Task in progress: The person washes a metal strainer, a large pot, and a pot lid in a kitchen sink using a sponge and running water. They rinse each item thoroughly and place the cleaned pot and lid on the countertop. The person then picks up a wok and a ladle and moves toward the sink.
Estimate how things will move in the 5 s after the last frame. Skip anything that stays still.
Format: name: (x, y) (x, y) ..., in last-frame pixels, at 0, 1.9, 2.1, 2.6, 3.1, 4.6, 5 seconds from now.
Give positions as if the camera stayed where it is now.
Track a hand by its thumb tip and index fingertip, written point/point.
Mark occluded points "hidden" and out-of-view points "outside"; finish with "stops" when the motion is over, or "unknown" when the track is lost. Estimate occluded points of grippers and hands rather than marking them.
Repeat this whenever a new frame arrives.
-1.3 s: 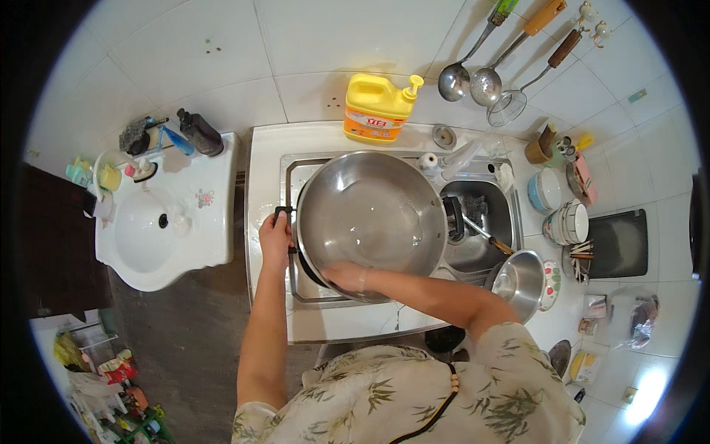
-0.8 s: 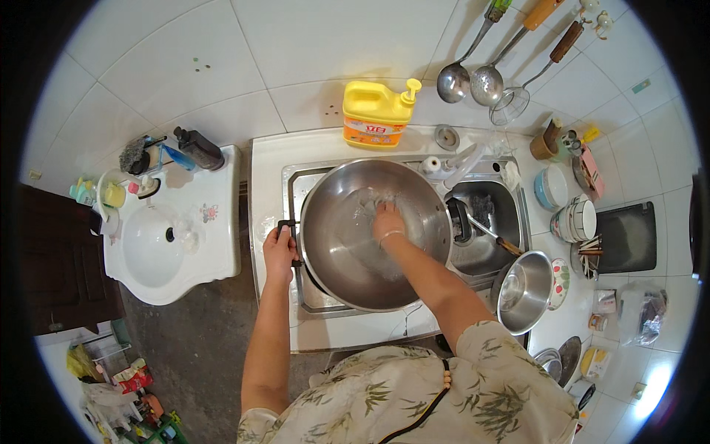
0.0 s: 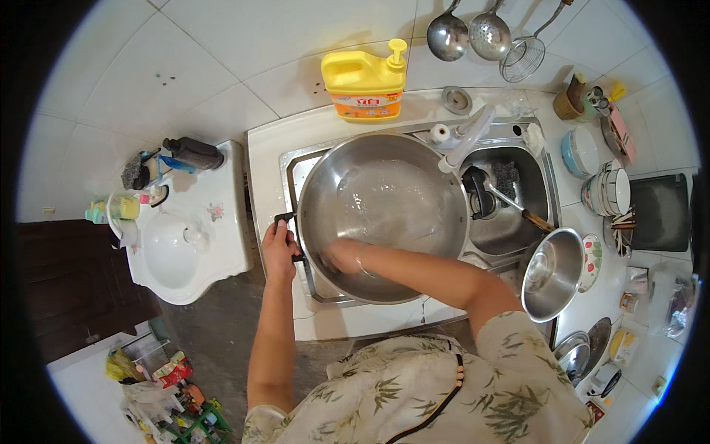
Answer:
gray scouring sponge cloth: (331, 255) (445, 258) (377, 258) (407, 230) (422, 203) (425, 144) (328, 207)
right hand: (336, 258)/(331, 254) (443, 265)/(444, 256) (369, 279)/(373, 264) (396, 250)/(400, 226) (410, 233)/(410, 207) (435, 134)/(421, 129) (321, 206)/(331, 200)

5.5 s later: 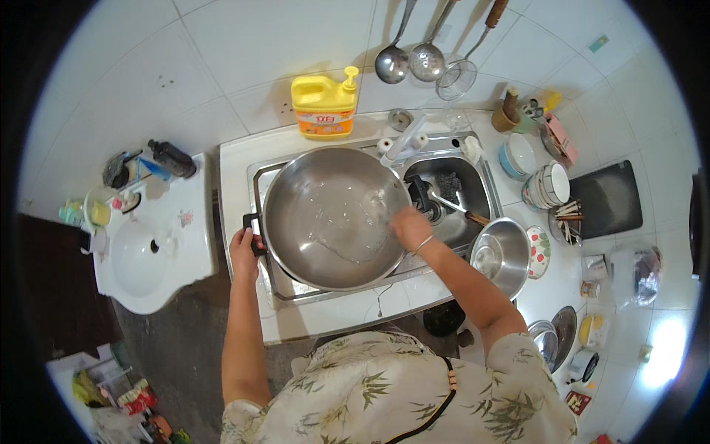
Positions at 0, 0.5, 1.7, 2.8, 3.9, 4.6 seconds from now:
large steel pot with black handles: (336, 219) (341, 217) (333, 219) (310, 211) (307, 233) (328, 200)
gray scouring sponge cloth: (379, 216) (403, 193) (393, 191) (395, 203) (335, 271) (396, 184)
left hand: (249, 229)/(253, 230) (249, 238)/(255, 238) (251, 243)/(255, 246) (188, 187)/(198, 187) (319, 81)/(307, 87) (212, 192)/(207, 184)
right hand: (398, 230)/(397, 227) (416, 182)/(421, 182) (409, 179)/(417, 169) (415, 195)/(412, 190) (350, 272)/(349, 279) (413, 183)/(410, 174)

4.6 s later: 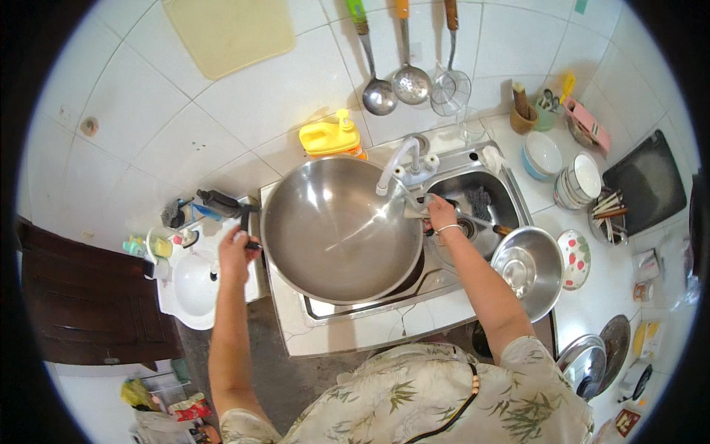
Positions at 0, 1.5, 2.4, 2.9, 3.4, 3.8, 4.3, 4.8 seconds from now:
large steel pot with black handles: (342, 230) (360, 242) stops
gray scouring sponge cloth: (415, 208) (374, 232) (374, 232) (374, 232) (351, 237) (364, 256) (373, 289) (289, 219)
left hand: (244, 229)/(242, 223) (286, 270)/(279, 264) (341, 254)/(344, 254) (337, 257)/(336, 250) (288, 261)/(294, 260) stops
right hand: (430, 204)/(429, 195) (400, 181)/(399, 167) (401, 199)/(399, 199) (378, 223)/(373, 221) (355, 260)/(347, 238) (373, 281)/(371, 262) (395, 295)/(393, 295) (312, 231)/(307, 221)

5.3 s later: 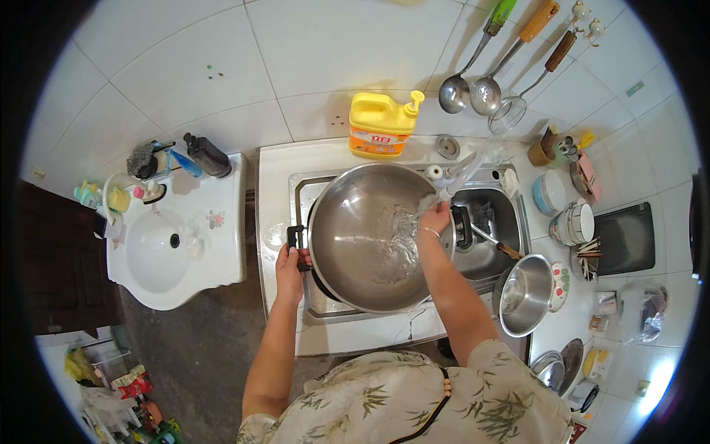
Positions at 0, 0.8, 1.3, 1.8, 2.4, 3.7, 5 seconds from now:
gray scouring sponge cloth: (429, 205) (411, 307) (406, 217) (406, 217) (406, 217) (406, 229) (378, 277)
right hand: (429, 199)/(436, 188) (403, 298)/(408, 299) (424, 200)/(417, 191) (424, 188)/(418, 181) (408, 207)/(406, 196) (387, 254)/(393, 234) (361, 291)/(373, 289)

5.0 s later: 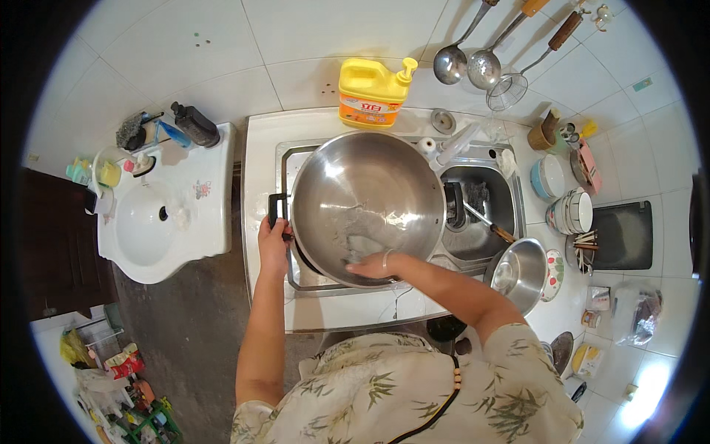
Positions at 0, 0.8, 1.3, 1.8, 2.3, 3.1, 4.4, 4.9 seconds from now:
gray scouring sponge cloth: (362, 251) (375, 258) (354, 273) (409, 172) (407, 223) (408, 221) (476, 144) (476, 144)
left hand: (280, 220)/(283, 218) (272, 220)/(279, 218) (274, 222)/(282, 222) (274, 225)/(282, 224) (272, 221)/(278, 222) (269, 227)/(273, 223) (272, 226)/(275, 228) (237, 207)/(249, 215)
right hand: (346, 266)/(360, 265) (397, 268)/(397, 264) (354, 278)/(355, 275) (402, 176)/(403, 175) (407, 231)/(409, 224) (406, 199)/(399, 211) (449, 183)/(445, 190) (462, 186)/(451, 187)

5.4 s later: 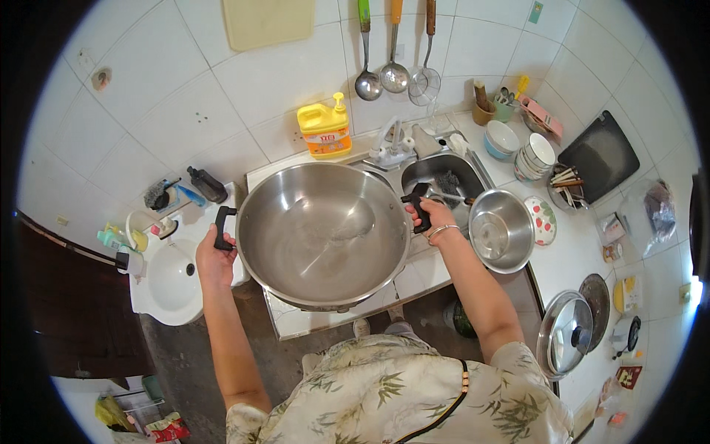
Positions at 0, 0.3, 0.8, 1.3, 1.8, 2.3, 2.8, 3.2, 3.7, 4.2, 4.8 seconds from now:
large steel pot with black handles: (323, 235) (347, 253) (421, 237) (460, 215) (481, 207) (483, 207) (501, 196) (520, 193) (528, 202) (425, 238) (440, 338)
left hand: (212, 225)/(221, 232) (230, 220)/(239, 224) (336, 133)/(340, 142) (433, 78)/(431, 91) (482, 68)/(478, 79) (507, 72)/(499, 79) (567, 93)/(554, 91) (600, 124)/(588, 120) (600, 102)/(587, 100) (303, 120)/(312, 136) (354, 246)/(359, 256)
right hand: (423, 203)/(414, 200) (461, 241)/(451, 243) (495, 278)/(495, 265) (494, 271)/(490, 260) (495, 268)/(491, 257) (484, 272)/(478, 262) (470, 273)/(465, 263) (468, 270)/(465, 263) (489, 267)/(486, 262) (495, 254)/(492, 242) (519, 361)/(520, 351)

